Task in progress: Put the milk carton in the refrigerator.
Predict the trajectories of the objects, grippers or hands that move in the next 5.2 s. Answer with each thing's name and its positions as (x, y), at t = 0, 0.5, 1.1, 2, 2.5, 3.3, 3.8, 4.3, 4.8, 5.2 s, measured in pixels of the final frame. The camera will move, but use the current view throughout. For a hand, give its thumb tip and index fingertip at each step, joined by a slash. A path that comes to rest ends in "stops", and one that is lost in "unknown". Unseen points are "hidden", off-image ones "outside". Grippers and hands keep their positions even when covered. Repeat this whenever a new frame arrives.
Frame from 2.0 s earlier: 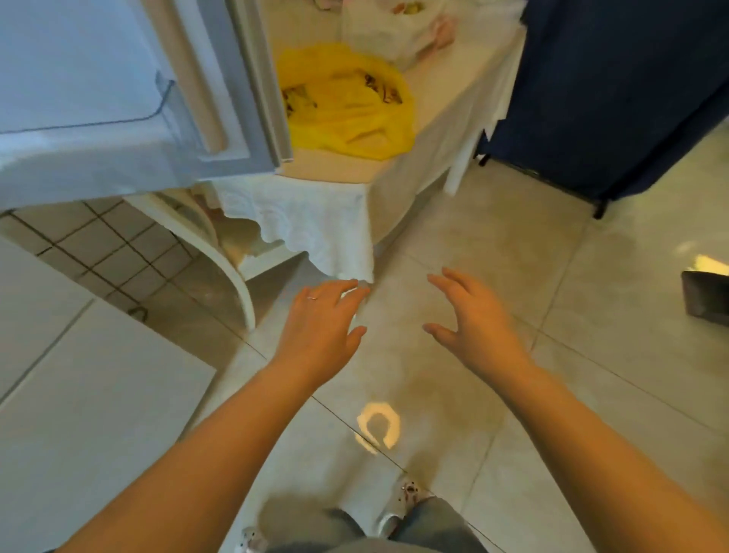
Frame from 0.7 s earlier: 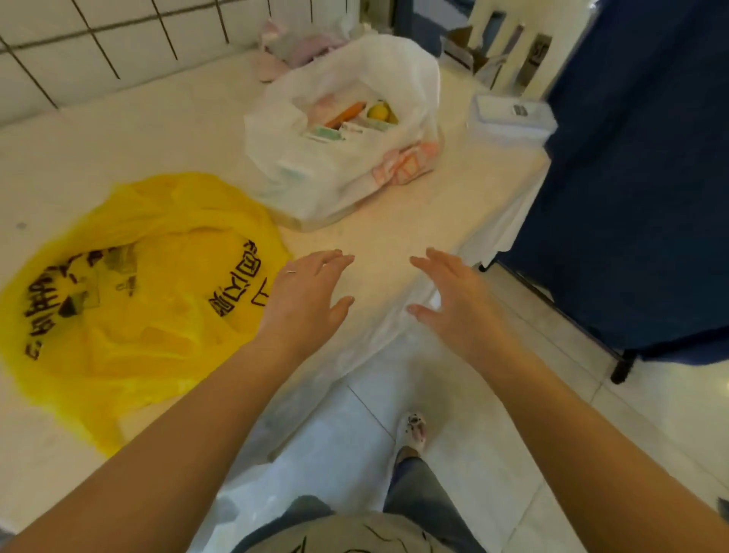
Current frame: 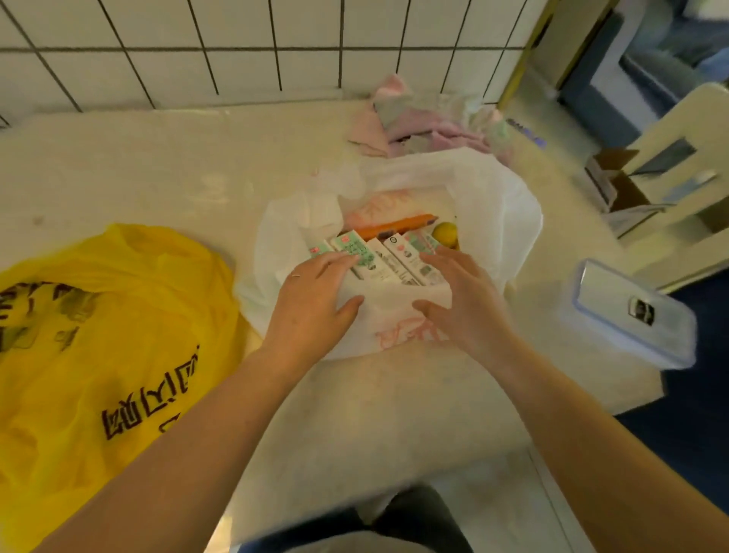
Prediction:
small white and green milk carton: (325, 250) (326, 254) (328, 258) (325, 259) (334, 253) (201, 208) hidden hidden hidden hidden
small white and green milk carton: (360, 254) (360, 254) (356, 251) (361, 248) (373, 251) (289, 135) hidden hidden hidden hidden
left hand: (359, 297)/(351, 256) (361, 266)/(340, 229) (362, 272)/(339, 246) (349, 264)/(316, 239) (354, 257)/(309, 230) (217, 234)/(37, 36) unknown
right hand: (414, 302)/(422, 250) (366, 259)/(357, 222) (360, 274)/(347, 238) (366, 262)/(363, 233) (381, 257)/(372, 223) (308, 168)/outside unknown

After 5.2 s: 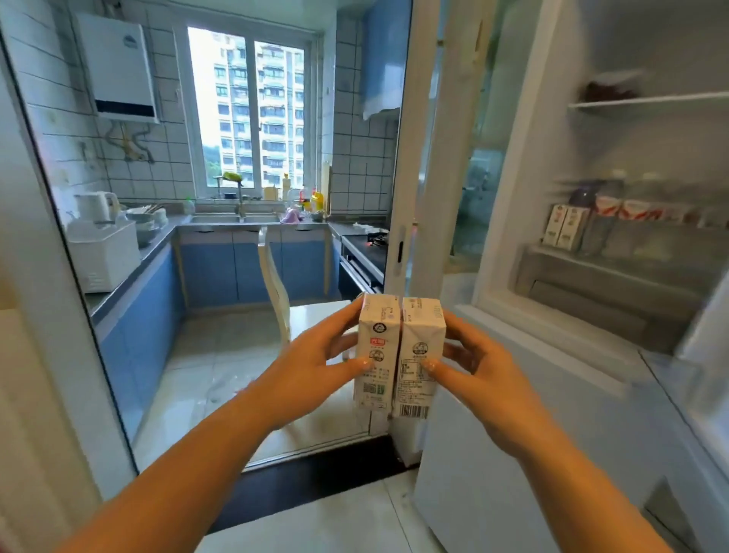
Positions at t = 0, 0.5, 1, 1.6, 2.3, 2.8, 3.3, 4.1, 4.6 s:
small white and green milk carton: (377, 352) (469, 259) (557, 215) (587, 223) (585, 217) (585, 213) (587, 214) (562, 217) hidden
small white and green milk carton: (419, 357) (493, 265) (578, 221) (604, 226) (605, 230) (605, 228) (607, 229) (573, 219) hidden
left hand: (373, 356)/(373, 290) (461, 268)/(473, 242) (561, 228)/(566, 209) (595, 237)/(598, 217) (589, 241)/(587, 207) (595, 234)/(579, 203) (593, 234)/(582, 206) (552, 294)/(570, 272) (513, 429)/(550, 428)
right hand: (419, 359)/(425, 304) (498, 271)/(513, 240) (579, 223)/(592, 205) (608, 230)/(621, 216) (600, 241)/(617, 223) (599, 237)/(614, 224) (601, 238)/(618, 222) (573, 296)/(599, 280) (515, 452)/(561, 459)

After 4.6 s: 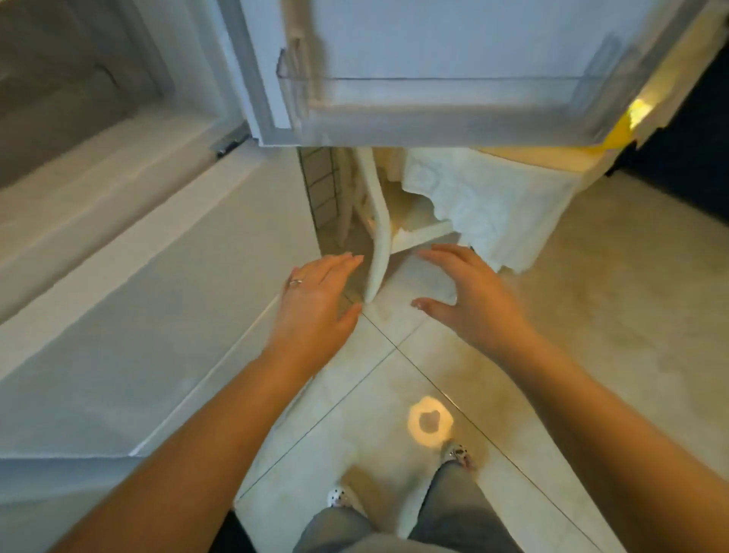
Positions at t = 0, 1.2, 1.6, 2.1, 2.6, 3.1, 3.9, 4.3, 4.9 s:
small white and green milk carton: hidden hidden hidden (604, 14) (604, 14) (604, 14) (603, 23) (625, 4) outside
small white and green milk carton: hidden hidden hidden (608, 12) (608, 12) (608, 12) (604, 20) (621, 6) outside
left hand: (359, 303)/(357, 254) outside/(726, 162) outside (710, 25)/(696, 11) outside outside (607, 24)/(581, 14) (630, 11)/outside outside
right hand: (411, 299)/(413, 247) outside outside outside outside outside (615, 21)/(582, 15) (631, 14)/outside outside

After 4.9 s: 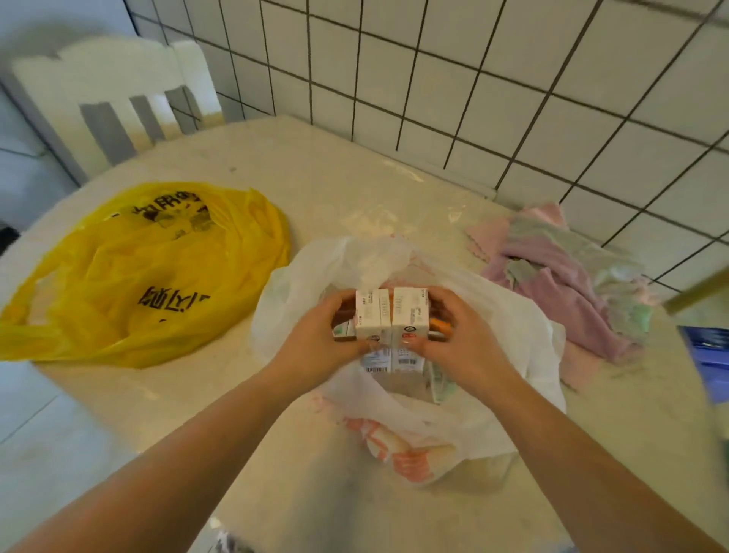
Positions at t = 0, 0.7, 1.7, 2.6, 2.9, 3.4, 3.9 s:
small white and green milk carton: (374, 328) outside outside outside outside outside outside
small white and green milk carton: (410, 328) outside outside outside outside outside outside
left hand: (381, 342)/(371, 293) outside outside outside outside outside outside
right hand: (400, 341)/(409, 292) outside outside outside outside outside outside

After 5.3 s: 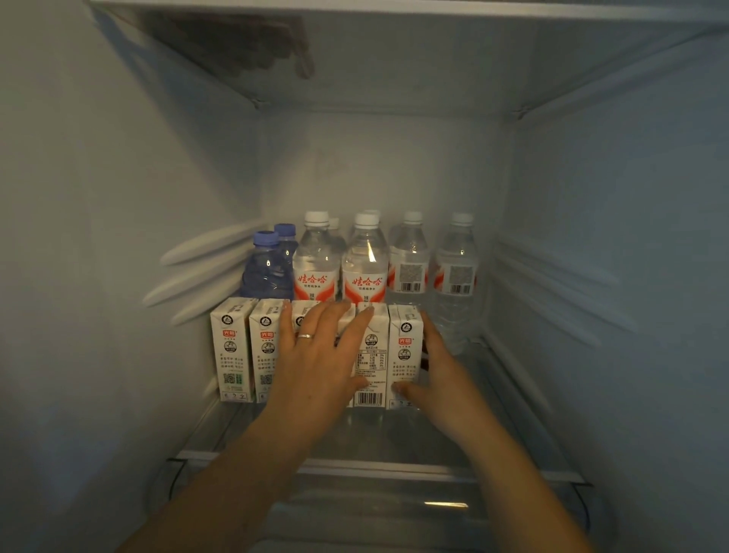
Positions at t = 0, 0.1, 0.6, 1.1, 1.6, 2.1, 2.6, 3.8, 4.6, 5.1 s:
small white and green milk carton: (404, 356) (405, 356) (399, 372) stops
left hand: (361, 397)/(357, 313) (360, 396)/(358, 313) (354, 509)/(345, 400) unknown
right hand: (394, 386)/(406, 311) (394, 388)/(404, 319) (408, 474)/(445, 376) unknown

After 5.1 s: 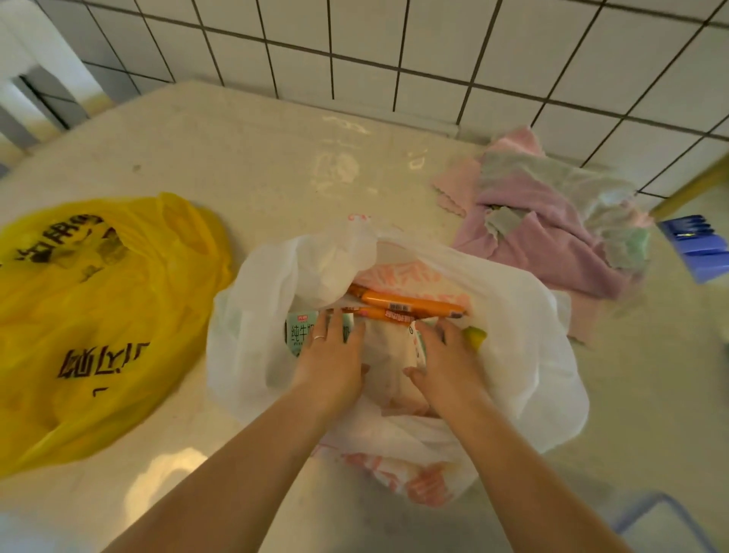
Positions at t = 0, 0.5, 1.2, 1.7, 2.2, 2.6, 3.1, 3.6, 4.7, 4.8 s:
small white and green milk carton: (342, 331) (352, 339) (366, 353) (363, 325) (154, 269) outside hidden hidden outside outside
small white and green milk carton: (423, 343) (423, 344) (412, 352) (420, 330) (251, 266) hidden hidden hidden outside outside
left hand: (368, 355)/(359, 307) (369, 366)/(369, 309) (373, 375)/(362, 314) (376, 350)/(356, 305) (157, 294)/(86, 212) unknown
right hand: (405, 360)/(418, 312) (414, 360)/(424, 312) (415, 367)/(421, 312) (415, 352)/(436, 303) (269, 287)/(266, 192) unknown

